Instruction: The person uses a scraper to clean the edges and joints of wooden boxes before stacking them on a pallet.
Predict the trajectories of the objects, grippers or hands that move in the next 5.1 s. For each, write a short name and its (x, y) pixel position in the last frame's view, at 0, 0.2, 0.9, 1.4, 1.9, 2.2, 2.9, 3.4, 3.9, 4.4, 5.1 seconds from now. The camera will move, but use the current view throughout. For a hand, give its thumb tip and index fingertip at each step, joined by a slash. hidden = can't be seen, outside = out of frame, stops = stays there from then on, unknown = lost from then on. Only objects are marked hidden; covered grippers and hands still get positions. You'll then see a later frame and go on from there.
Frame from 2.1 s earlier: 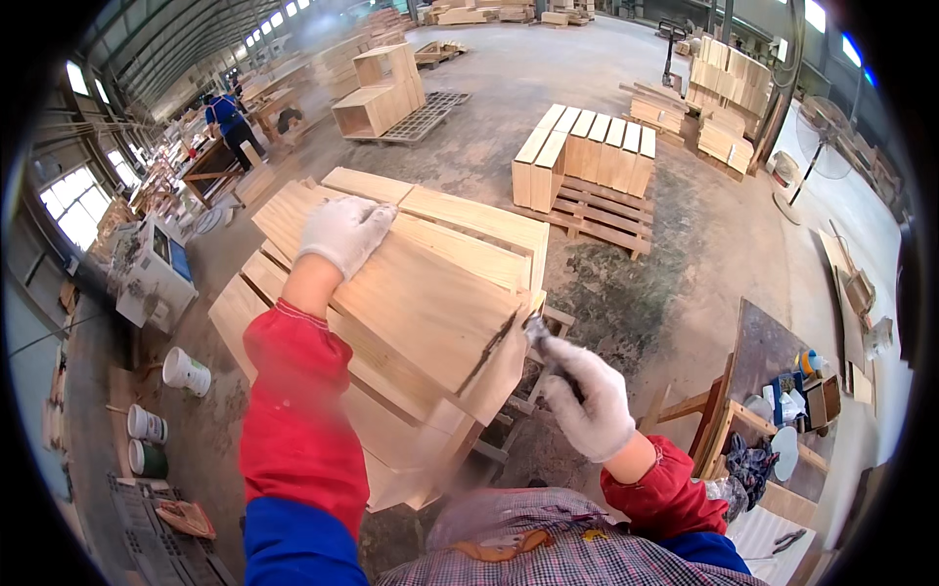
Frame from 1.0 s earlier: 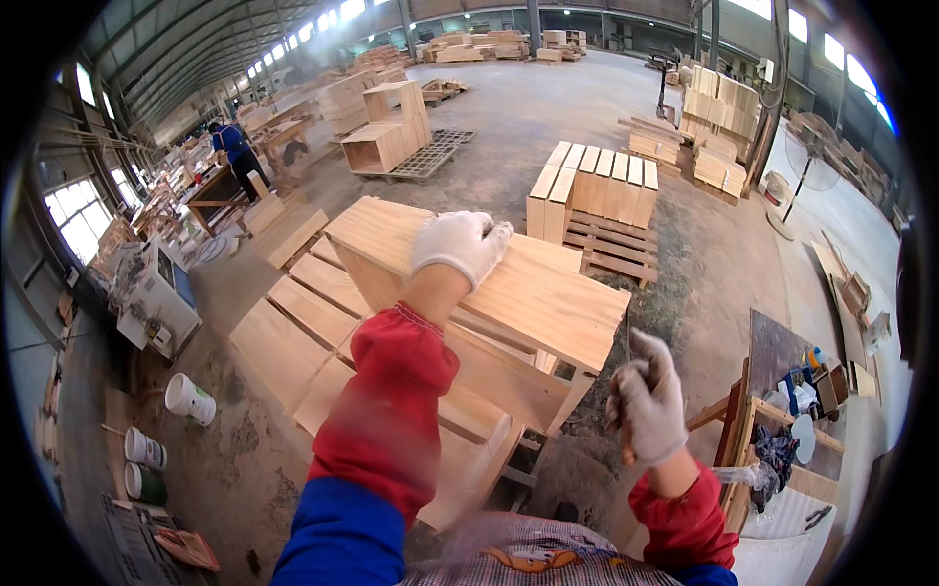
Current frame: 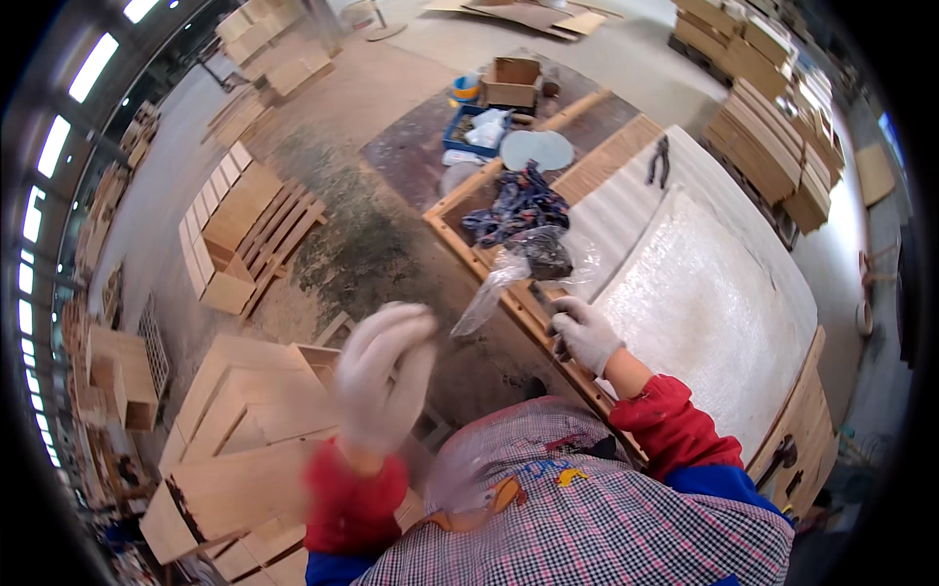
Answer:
metal scraper with wooden handle: (558, 322) (589, 307) (564, 297) (562, 293) (558, 286) (519, 276) (579, 304) (564, 298) (570, 294) (519, 288) (229, 485)
open wooden box frame: (249, 491) (249, 491) (249, 491) (249, 491) (249, 491) (249, 491) (249, 491) (249, 491) (249, 491) (249, 491) (187, 523)
left hand: (418, 347)/(426, 322) (524, 295)/(531, 277) (533, 277)/(543, 264) (534, 277)/(544, 265) (513, 286)/(525, 253) (430, 350)/(415, 323) (526, 292)/(531, 273) (534, 281)/(542, 269) (531, 282)/(541, 270) (453, 391)/(448, 375) (283, 474)/(273, 465)
right hand: (556, 319)/(549, 310) (594, 312)/(585, 305) (574, 306)/(562, 303) (570, 299)/(559, 296) (568, 287)/(550, 284) (531, 270)/(510, 270) (588, 303)/(578, 300) (576, 301)/(563, 297) (578, 289)/(562, 289) (523, 273)/(511, 261) (254, 483)/(224, 476)

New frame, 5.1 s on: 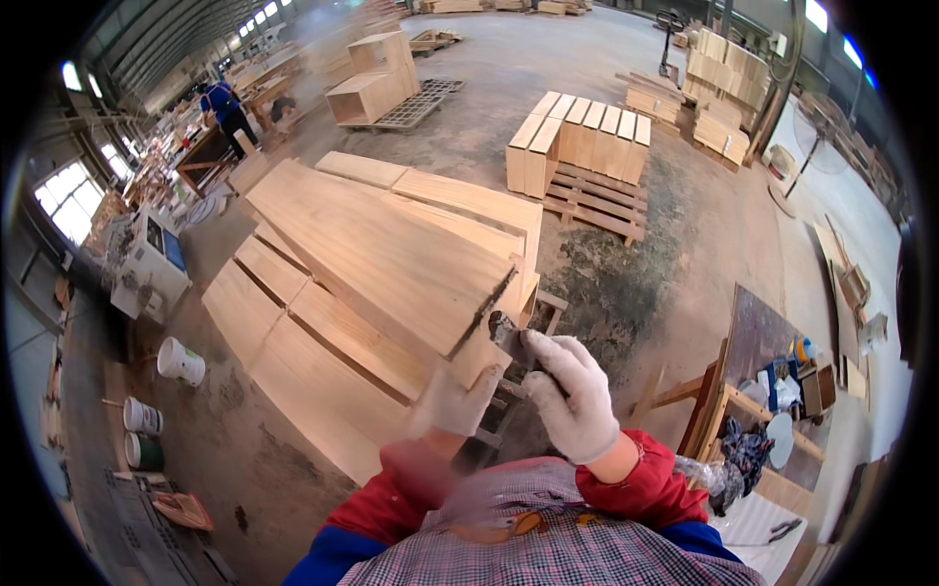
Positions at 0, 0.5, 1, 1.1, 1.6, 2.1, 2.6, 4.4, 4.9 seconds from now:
metal scraper with wooden handle: (514, 343) (521, 326) (422, 236) (417, 230) (426, 226) (393, 262) (413, 202) (585, 335) (595, 332)
open wooden box frame: (389, 264) (376, 263) (344, 250) (343, 248) (337, 238) (335, 237) (338, 235) (366, 247) (389, 266)
left hand: (495, 367)/(493, 348) (474, 358)/(470, 345) (424, 347)/(425, 338) (424, 348)/(424, 338) (416, 349)/(421, 343) (418, 348)/(422, 337) (427, 353)/(428, 337) (489, 368)/(478, 317) (318, 238)/(330, 227)
right hand: (536, 378)/(530, 337) (549, 362)/(532, 325) (475, 299)/(440, 243) (464, 291)/(431, 237) (475, 288)/(437, 233) (473, 303)/(416, 264) (512, 225)/(445, 200) (582, 309)/(571, 297) (596, 325)/(584, 296)

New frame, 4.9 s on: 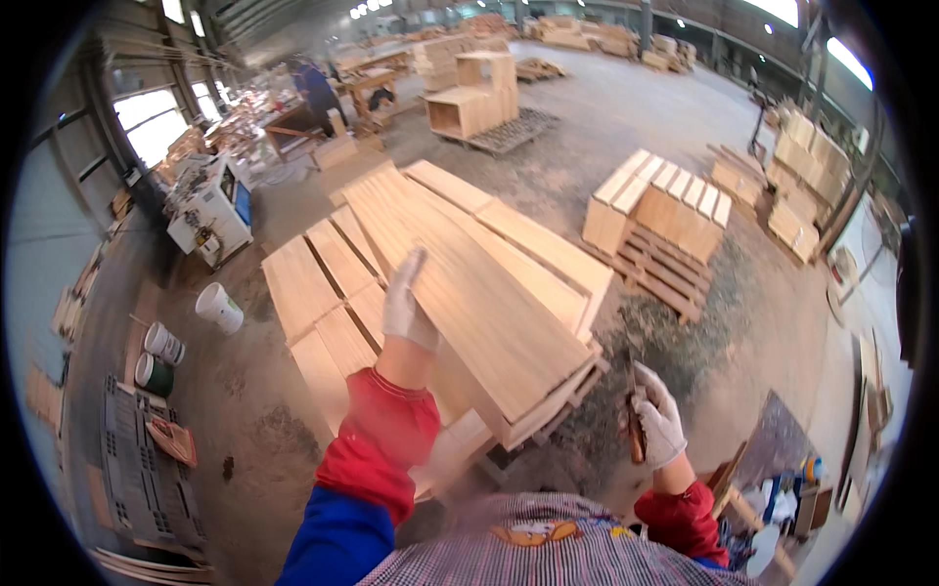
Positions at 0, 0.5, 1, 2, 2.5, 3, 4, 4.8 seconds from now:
metal scraper with wooden handle: (634, 410) (551, 428) (585, 389) (596, 373) (611, 350) (656, 327) (588, 309) (586, 316)
open wooden box frame: (469, 300) (466, 310) (469, 311) (460, 302) (454, 295) (470, 292) (462, 291) (449, 317)
left hand: (407, 252)/(420, 243) (405, 248)/(421, 242) (405, 248)/(418, 241) (387, 236)/(395, 231) (384, 235)/(402, 229) (418, 286)/(446, 269) (413, 337)/(431, 296) (410, 343)/(397, 292)
right hand: (637, 404)/(634, 374) (583, 466)/(563, 432) (626, 420)/(603, 390) (630, 416)/(615, 381) (638, 399)/(623, 359) (675, 373)/(668, 335) (610, 366)/(600, 328) (603, 381)/(599, 349)

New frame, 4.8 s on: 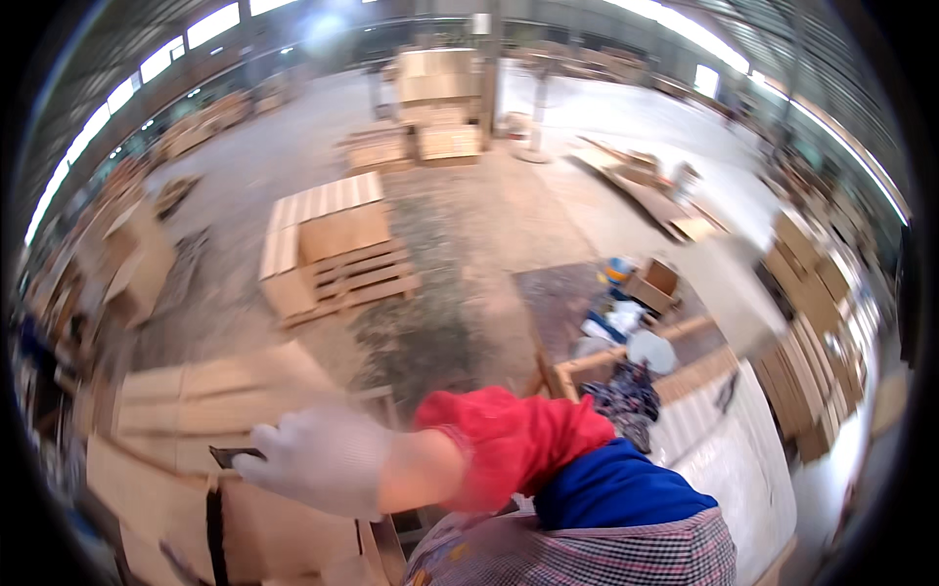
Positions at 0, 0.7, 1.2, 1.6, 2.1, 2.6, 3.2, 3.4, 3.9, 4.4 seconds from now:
metal scraper with wooden handle: (239, 457) (435, 367) (428, 389) (401, 400) (400, 404) (468, 390) (513, 292) (485, 278) (352, 234) (358, 239)
open wooden box frame: (205, 520) (172, 437) (188, 518) (212, 527) (186, 528) (174, 447) (346, 238) (359, 264) (329, 212) (331, 241)
left hand: (208, 561)/(167, 535) (87, 449)/(79, 410) (117, 435)/(122, 431) (126, 446)/(126, 439) (126, 526)/(135, 512) (110, 434)/(112, 414) (309, 251)/(312, 256) (329, 283)/(338, 293) (317, 255)/(322, 264) (302, 267)/(295, 268)
right hand: (301, 483)/(275, 466) (462, 390)/(445, 364) (425, 388)/(403, 359) (396, 400)/(372, 374) (379, 391)/(366, 371) (466, 375)/(460, 365) (500, 287)/(498, 283) (474, 283)/(469, 281) (351, 240)/(341, 241) (350, 243)/(349, 241)

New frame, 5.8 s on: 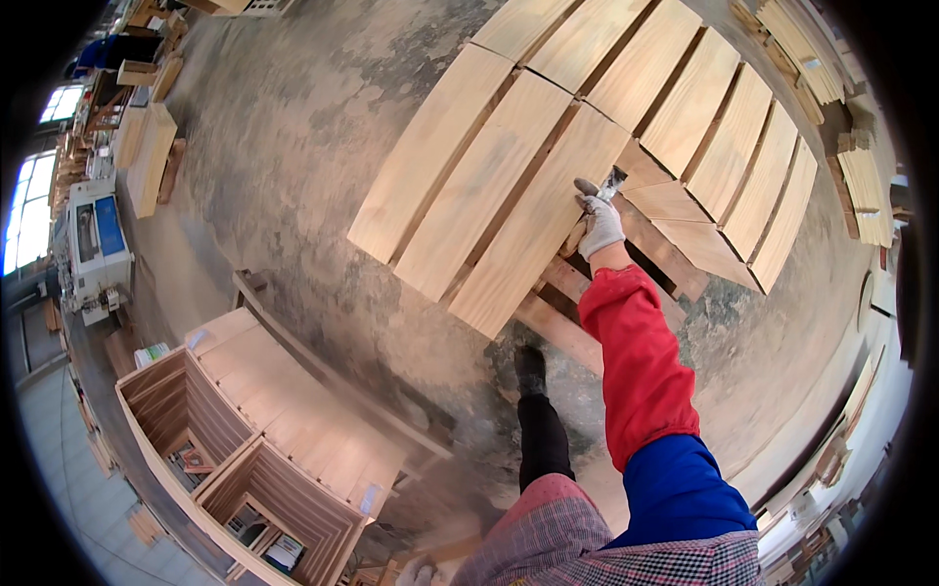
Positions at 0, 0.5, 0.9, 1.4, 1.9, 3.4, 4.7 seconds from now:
metal scraper with wooden handle: (599, 202) (584, 258) (486, 470) (307, 580) (282, 567) outside outside
open wooden box frame: (540, 220) (386, 535) stops
open wooden box frame: hidden hidden (256, 571) (256, 571) (256, 571) outside outside
left hand: (428, 567)/(429, 559) (453, 552)/(454, 540) (442, 583)/(440, 569) outside outside outside outside
right hand: (579, 200)/(577, 180) (588, 255)/(585, 253) (470, 460)/(461, 452) (304, 580)/(297, 576) (279, 568)/(276, 563) outside outside

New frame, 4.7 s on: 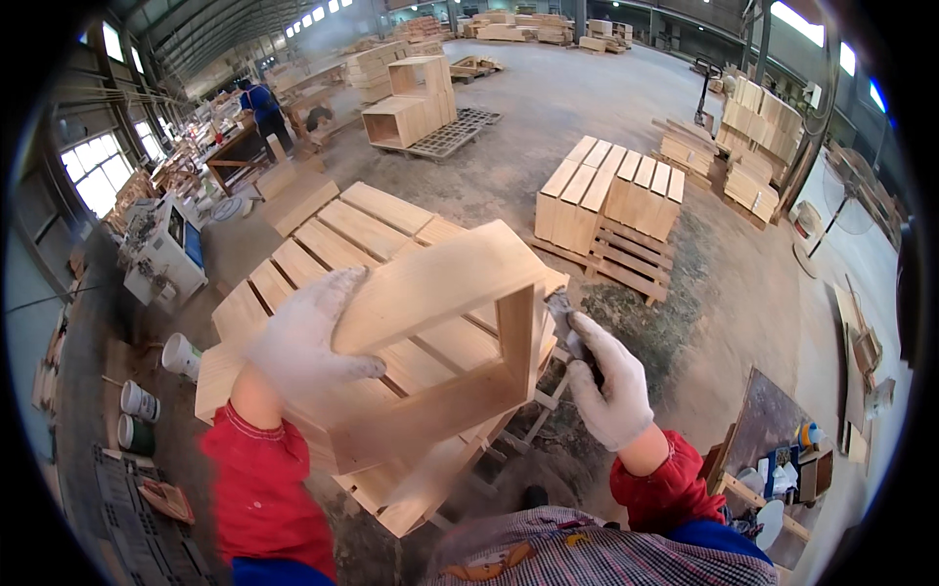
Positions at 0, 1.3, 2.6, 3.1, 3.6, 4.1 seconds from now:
metal scraper with wooden handle: (568, 325) (554, 308) (540, 373) (539, 408) stops
open wooden box frame: (418, 352) (423, 343) (405, 341) stops
left hand: (372, 375)/(355, 276) (364, 386)/(352, 284) (356, 310)/(350, 244) (344, 282)/(343, 230) (340, 276)/(340, 226) (348, 266)/(353, 224)
right hand: (583, 365)/(578, 317) (575, 359)/(566, 315) (559, 401)/(548, 381) (546, 429)/(544, 404) (545, 428)/(542, 406) (554, 425)/(548, 404)

